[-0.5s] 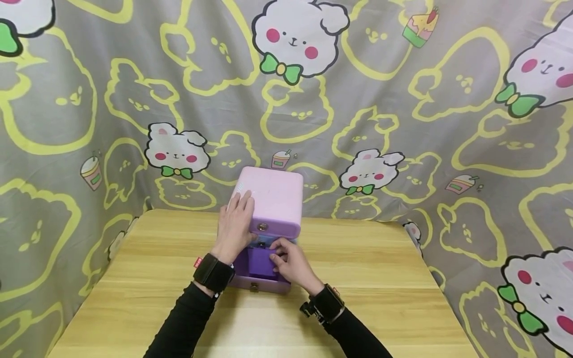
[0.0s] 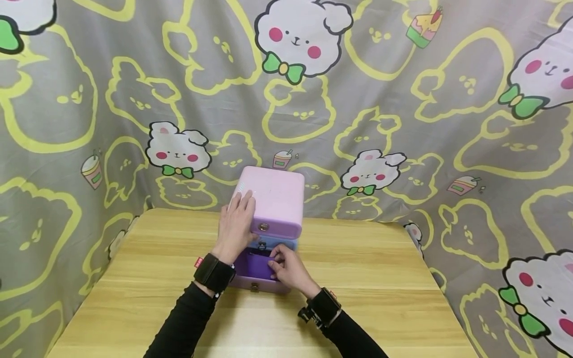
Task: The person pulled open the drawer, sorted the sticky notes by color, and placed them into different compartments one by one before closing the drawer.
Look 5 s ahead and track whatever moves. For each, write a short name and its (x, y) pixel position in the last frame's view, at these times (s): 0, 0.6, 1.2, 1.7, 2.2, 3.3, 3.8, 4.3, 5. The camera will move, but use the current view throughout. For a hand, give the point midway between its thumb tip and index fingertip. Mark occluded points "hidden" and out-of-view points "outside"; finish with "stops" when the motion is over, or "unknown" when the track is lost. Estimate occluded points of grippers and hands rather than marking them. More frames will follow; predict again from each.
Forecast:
purple plastic drawer: (258, 281) (258, 281) (258, 281) (258, 281) (258, 281) (262, 272) (265, 261) (267, 256) (268, 254)
right hand: (269, 264) (271, 269) (267, 270) (267, 271) (260, 280) (248, 294) (252, 279) (253, 270) (256, 265)

